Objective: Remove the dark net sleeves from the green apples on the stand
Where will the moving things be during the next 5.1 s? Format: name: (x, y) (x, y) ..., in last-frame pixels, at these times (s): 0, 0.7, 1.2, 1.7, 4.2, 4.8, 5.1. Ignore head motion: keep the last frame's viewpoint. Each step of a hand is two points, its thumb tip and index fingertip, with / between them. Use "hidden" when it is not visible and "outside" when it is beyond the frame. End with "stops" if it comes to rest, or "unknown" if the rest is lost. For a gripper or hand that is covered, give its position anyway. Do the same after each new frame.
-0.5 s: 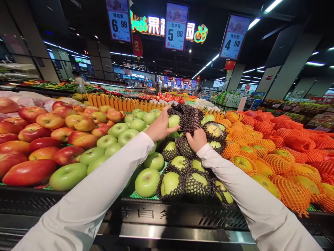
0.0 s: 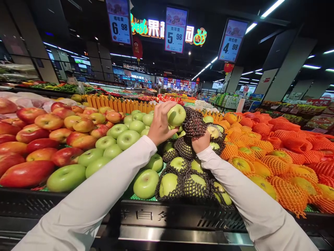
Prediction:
green apple: (176, 115) (178, 116) (183, 122) (187, 128) (178, 129) (179, 133) (174, 137)
dark net sleeve: (194, 123) (190, 127) (191, 129) (194, 130) (176, 129) (178, 133) (173, 137)
left hand: (180, 126)/(176, 105) (177, 124)/(184, 111) (179, 133)/(197, 119) (185, 133)/(186, 122) unknown
right hand: (192, 132)/(186, 128) (179, 134)/(177, 128) (183, 132)/(181, 123) (180, 137)/(179, 132) (190, 135)/(188, 126) (176, 141)/(182, 121) (174, 149)/(176, 127)

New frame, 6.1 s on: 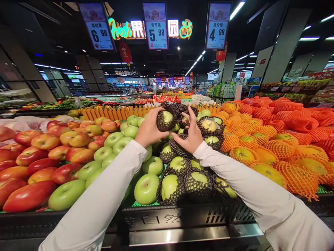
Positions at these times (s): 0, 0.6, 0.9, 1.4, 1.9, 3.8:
green apple: (166, 120) (161, 128) (151, 129) stops
dark net sleeve: (166, 120) (161, 128) (151, 129) stops
green apple: hidden hidden (151, 137) (143, 113) (177, 129) (186, 124)
left hand: (168, 131)/(164, 111) (163, 135)/(154, 126) (158, 142)/(149, 135) (155, 114)/(144, 104) (182, 141)/(182, 119) (170, 122)/(164, 119)
right hand: (174, 134)/(187, 107) (170, 144)/(175, 142) (170, 145)/(175, 141) (170, 144)/(175, 140) (172, 140)/(177, 115) (176, 132)/(191, 115)

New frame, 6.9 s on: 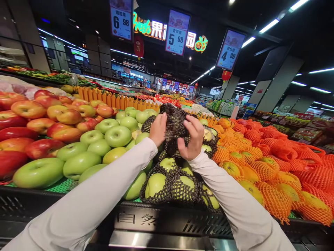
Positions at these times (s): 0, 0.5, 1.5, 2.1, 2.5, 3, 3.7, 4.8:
green apple: (174, 126) (174, 123) (175, 125) (181, 129) (180, 128) (187, 128) (177, 121) (176, 123)
dark net sleeve: (174, 123) (175, 121) (175, 123) (179, 128) (176, 127) (185, 128) (177, 121) (177, 124)
left hand: (166, 115)/(167, 121) (162, 110)/(165, 120) (165, 112)/(166, 121) (178, 122)/(173, 126) (166, 115)/(161, 119) (175, 133)/(184, 117) (175, 130)/(173, 109) (181, 131)/(177, 112)
right hand: (179, 138)/(180, 124) (192, 128)/(186, 123) (176, 134)/(177, 121) (179, 135)/(186, 122) (175, 134)/(187, 121) (179, 129)/(198, 120) (190, 124)/(192, 119) (175, 135)/(182, 119)

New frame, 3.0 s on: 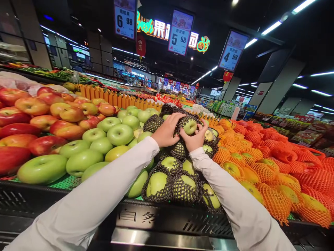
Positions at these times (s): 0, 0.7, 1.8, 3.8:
green apple: (188, 128) (179, 121) (178, 123) (168, 116)
dark net sleeve: (187, 128) (179, 121) (179, 124) (170, 131)
left hand: (176, 133)/(186, 117) (177, 130)/(176, 109) (183, 131)/(179, 112) (135, 128)/(128, 117)
right hand: (181, 129)/(200, 120) (192, 125)/(194, 119) (177, 135)/(184, 119) (189, 131)/(200, 115)

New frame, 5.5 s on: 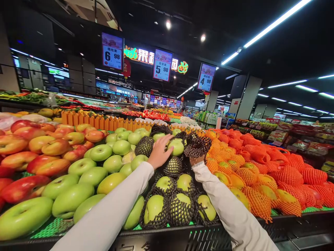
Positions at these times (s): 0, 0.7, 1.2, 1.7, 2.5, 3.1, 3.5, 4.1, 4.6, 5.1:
green apple: (176, 147) (177, 148) (179, 145) (178, 147) (174, 149) (177, 149) (180, 150) (177, 148) (179, 146) (182, 143)
dark net sleeve: hidden (182, 135) (182, 144) (178, 146) (174, 149) (177, 148) (179, 149) (177, 147) (177, 146) (181, 145)
left hand: (175, 147)/(175, 139) (174, 143)/(168, 142) (173, 147)/(168, 139) (169, 146)/(173, 140) (166, 144)/(165, 144) (170, 147)/(166, 146) (172, 150)/(168, 145) (169, 146)/(165, 144) (166, 145)/(169, 141) (173, 155)/(175, 136)

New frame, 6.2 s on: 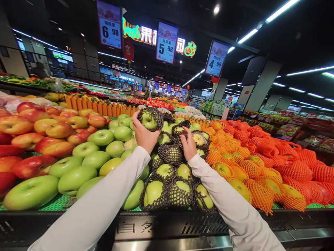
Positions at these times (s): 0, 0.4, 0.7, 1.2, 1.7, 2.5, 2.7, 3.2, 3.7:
green apple: (150, 120) (149, 120) (147, 120) (130, 105) (150, 123) hidden hidden hidden hidden
dark net sleeve: (150, 119) (149, 119) (148, 119) (132, 106) (150, 124) hidden hidden hidden hidden
left hand: (160, 128)/(141, 111) (158, 128)/(139, 112) (159, 126)/(137, 113) (143, 109)/(122, 99) (158, 130)/(147, 120) (165, 130)/(164, 127) (173, 133)/(172, 129) (174, 142)/(171, 133) (161, 128)/(159, 127)
right hand: (182, 134)/(182, 127) (175, 139)/(174, 136) (168, 148)/(168, 148) (169, 150)/(172, 150) (168, 149)/(171, 150) (170, 144)/(173, 137) (176, 139)/(177, 139) (185, 135)/(186, 134) (182, 138)/(181, 136)

